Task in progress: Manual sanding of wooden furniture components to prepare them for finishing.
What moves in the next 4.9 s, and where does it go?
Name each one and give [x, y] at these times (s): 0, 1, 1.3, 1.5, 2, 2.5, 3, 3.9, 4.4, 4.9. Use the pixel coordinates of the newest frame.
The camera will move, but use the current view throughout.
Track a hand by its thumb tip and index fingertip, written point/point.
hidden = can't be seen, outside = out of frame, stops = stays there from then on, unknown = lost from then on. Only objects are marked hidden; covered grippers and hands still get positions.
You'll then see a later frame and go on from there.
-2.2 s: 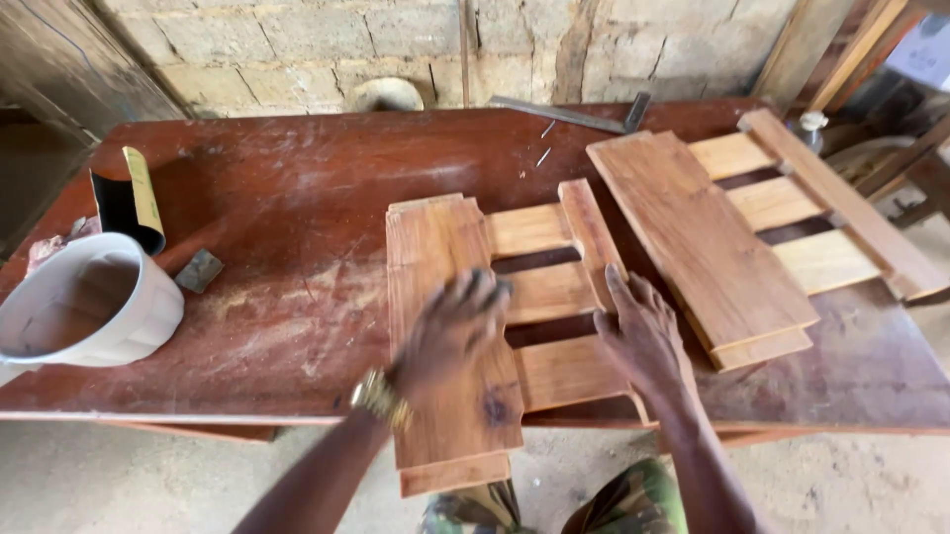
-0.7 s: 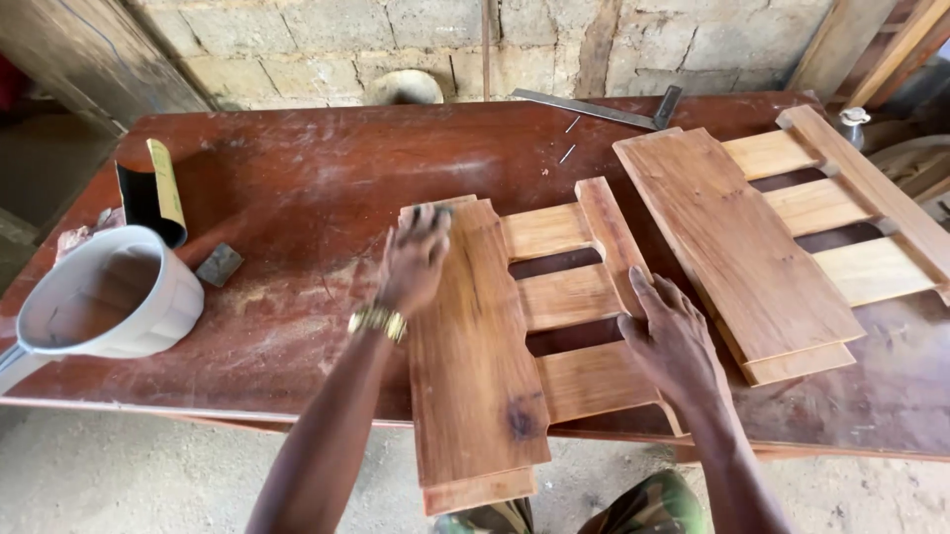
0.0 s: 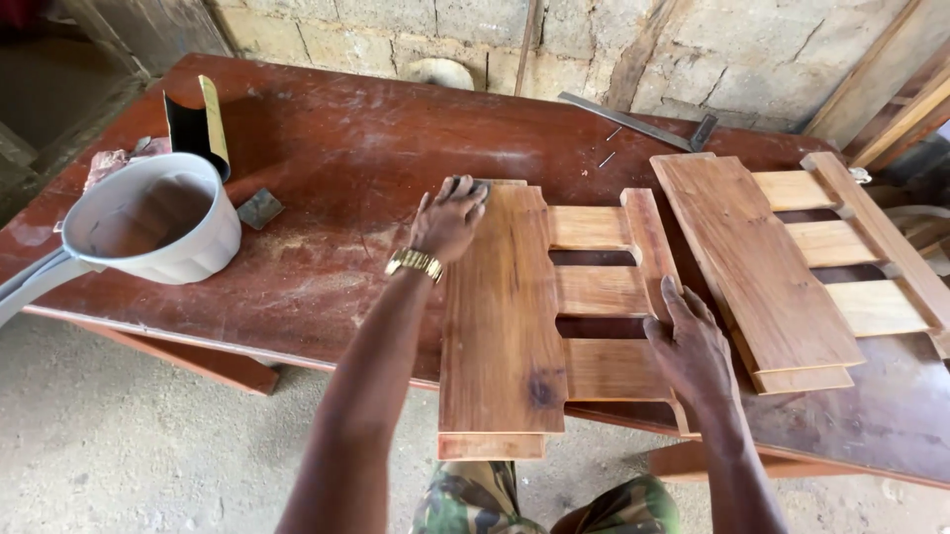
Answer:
slatted wooden furniture panel: [549, 304] [556, 313] [557, 305] [561, 315] [610, 242] [554, 187] [541, 306] [545, 313] stops
small folded gray sandpaper: [468, 190] [540, 296] [498, 414] [499, 427] [453, 262] outside [368, 141] [462, 212] [483, 210] [466, 264]
left hand: [485, 216]/[489, 198] [540, 329]/[560, 298] [497, 480]/[509, 429] [481, 455]/[510, 424] [443, 202]/[450, 164] outside [343, 155]/[356, 172] [483, 237]/[489, 220] [499, 235]/[511, 210] [467, 287]/[490, 263]
right hand: [648, 319]/[671, 274] [648, 321]/[670, 281] [635, 409]/[675, 348] [680, 447]/[696, 388] [815, 292]/[851, 275] [765, 220]/[740, 249] [661, 223]/[674, 214] [620, 309]/[626, 267] [604, 319]/[611, 273] [574, 328]/[575, 268]

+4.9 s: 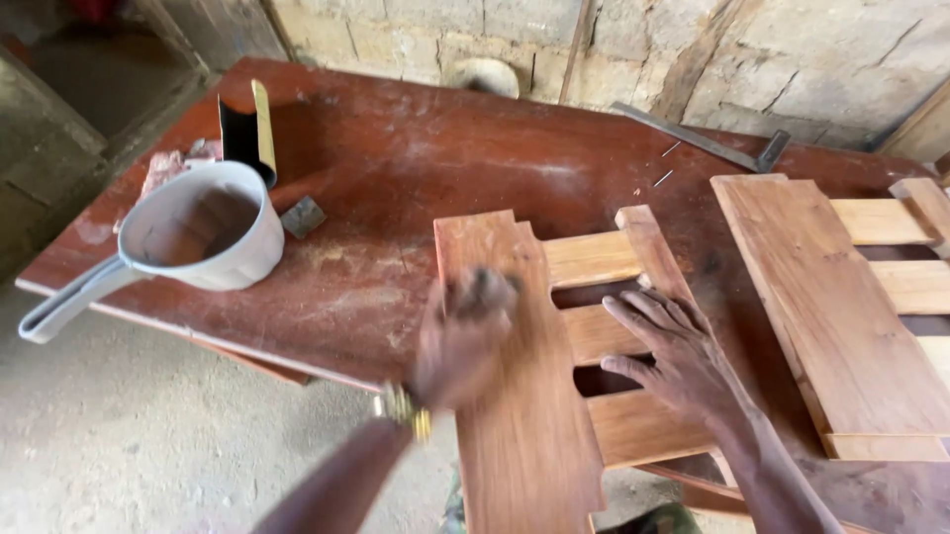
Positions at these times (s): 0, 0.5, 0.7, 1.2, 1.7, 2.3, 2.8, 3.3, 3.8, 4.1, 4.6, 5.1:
slatted wooden furniture panel: [567, 349] [566, 356] [566, 353] [568, 339] [564, 334] [578, 328] [579, 339] [579, 334] [577, 342] [579, 343] stops
small folded gray sandpaper: [490, 289] [507, 366] [516, 478] [549, 339] [556, 206] [620, 377] [684, 336] [692, 368] [680, 302] [701, 343] [689, 327] [675, 329]
left hand: [490, 315]/[516, 290] [500, 412]/[521, 378] [505, 519]/[527, 477] [552, 387]/[570, 342] [567, 241]/[573, 212] [613, 355]/[628, 369] [596, 288]/[591, 235] [594, 276]/[593, 232] [583, 269]/[587, 238] [551, 270]/[561, 241] stops
right hand: [601, 368]/[607, 301] [605, 369]/[615, 306] [604, 368]/[615, 307] [601, 358]/[631, 303] [599, 353]/[629, 298] [648, 381]/[626, 347] [687, 363]/[676, 329] [705, 379]/[690, 348] [687, 337]/[674, 308] [706, 367]/[691, 333] [685, 352]/[664, 323] [665, 357]/[638, 345]

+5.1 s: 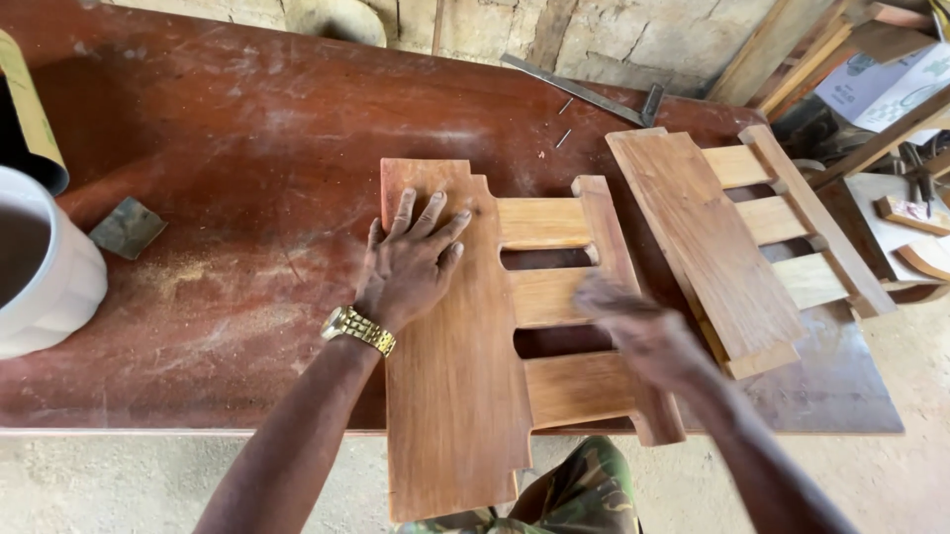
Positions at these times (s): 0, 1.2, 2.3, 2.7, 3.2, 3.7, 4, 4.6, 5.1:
slatted wooden furniture panel: [509, 319] [503, 320] [511, 319] [486, 329] [471, 364] [483, 349] stops
small folded gray sandpaper: [594, 294] [576, 309] [648, 362] [574, 443] [597, 338] [587, 294] [556, 278] [605, 308] [634, 333]
left hand: [461, 249]/[465, 217] [455, 256]/[460, 224] [465, 253]/[470, 218] [491, 237]/[469, 192] [517, 254]/[479, 203] [506, 250]/[470, 200] stops
right hand: [588, 323]/[561, 316] [623, 330]/[555, 329] [658, 395]/[639, 364] [580, 487]/[567, 454] [618, 378]/[584, 353] [636, 332]/[578, 318] [615, 311]/[557, 305] [628, 337]/[581, 318] [666, 365]/[625, 340]

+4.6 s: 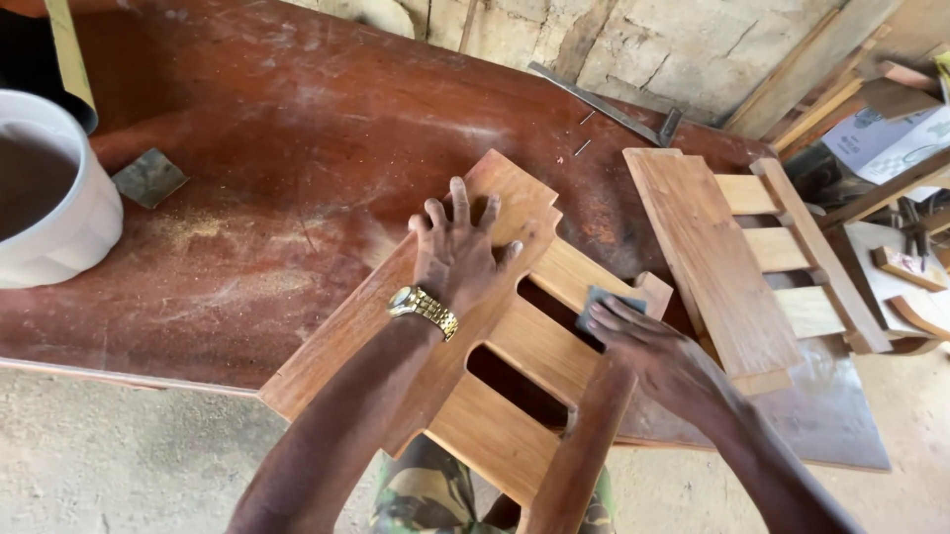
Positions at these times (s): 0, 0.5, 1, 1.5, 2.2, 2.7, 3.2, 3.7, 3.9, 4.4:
slatted wooden furniture panel: [482, 338] [481, 334] [487, 333] [490, 341] [490, 330] [537, 302] [686, 260] [656, 240] [661, 230] [656, 205]
small folded gray sandpaper: [609, 311] [634, 338] [603, 367] [603, 384] [623, 326] [639, 366] [722, 384] [686, 297] [671, 299] [679, 298]
left hand: [519, 244]/[491, 192] [518, 244]/[493, 194] [521, 244]/[498, 195] [568, 274]/[565, 233] [454, 278]/[411, 217] [499, 212]/[461, 214] [692, 231]/[651, 147] [783, 238]/[713, 165] [791, 224]/[731, 138] [795, 199]/[739, 116]
right hand: [628, 343]/[584, 319] [662, 373]/[625, 343] [627, 401]/[601, 380] [593, 433]/[585, 392] [606, 358]/[614, 327] [614, 398]/[643, 364] [732, 410]/[730, 386] [677, 317]/[691, 289] [672, 309]/[684, 284] [682, 304]/[686, 281]

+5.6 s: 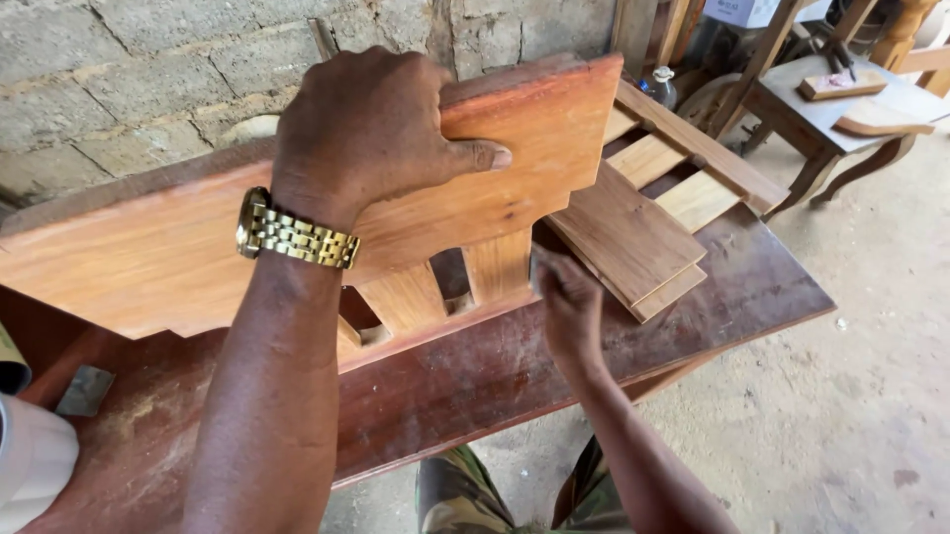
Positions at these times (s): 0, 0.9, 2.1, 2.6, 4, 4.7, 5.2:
slatted wooden furniture panel: [393, 230] [386, 223] [380, 223] [389, 227] [399, 206] [375, 216] [326, 244]
small folded gray sandpaper: [536, 267] [537, 273] [538, 251] [544, 252] [538, 261] [583, 253] [140, 119]
left hand: [500, 171]/[437, 112] [497, 171]/[418, 132] [495, 166]/[427, 102] [500, 161]/[427, 110] [497, 165]/[431, 128] [496, 122]/[446, 95] [173, 111]/[129, 54]
right hand: [544, 269]/[533, 257] [542, 279]/[533, 260] [547, 274]/[540, 255] [545, 274]/[538, 259] [542, 268]/[538, 257] [628, 255]/[613, 250] [379, 149]/[409, 42]

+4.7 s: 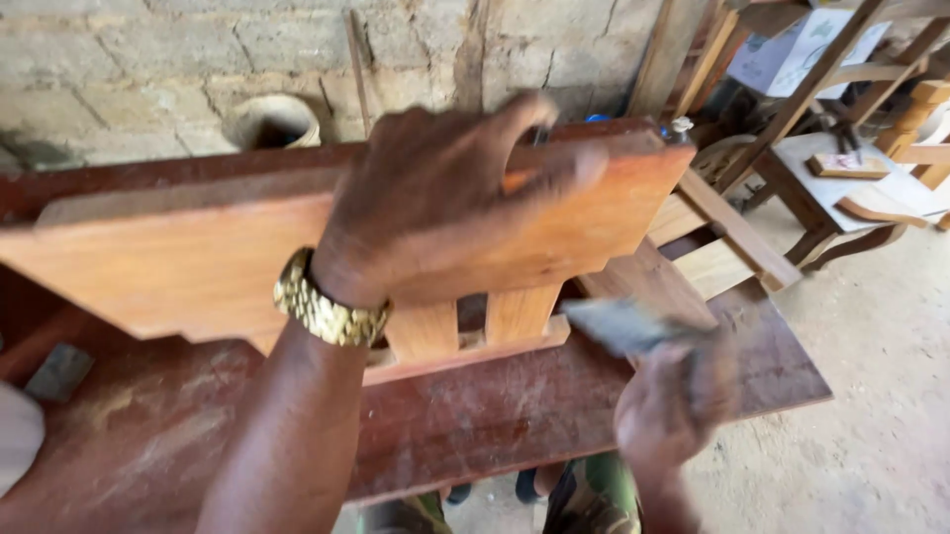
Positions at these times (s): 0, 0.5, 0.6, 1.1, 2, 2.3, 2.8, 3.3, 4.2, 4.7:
slatted wooden furniture panel: [423, 267] [366, 286] [380, 287] [387, 272] [365, 295] [360, 281] [366, 277] [358, 285] [367, 290] [357, 292]
small folded gray sandpaper: [620, 325] [205, 151] outside [260, 365] [271, 392] [267, 382] [279, 387] [278, 386] [275, 393] [259, 392]
left hand: [570, 198]/[512, 151] [244, 150]/[206, 83] [12, 363]/outside [268, 378]/[254, 343] [274, 386]/[259, 351] [287, 387]/[224, 356] [290, 396]/[260, 364] [281, 409]/[272, 384] [286, 404]/[257, 369] [275, 402]/[237, 371]
right hand: [669, 337]/[653, 327] [443, 206]/[493, 102] [457, 232]/[512, 178] [428, 220]/[495, 175] [397, 236]/[467, 185] [401, 235]/[469, 186] [405, 230]/[478, 182] [396, 237]/[458, 199] [417, 230]/[470, 205] [400, 242]/[462, 196]

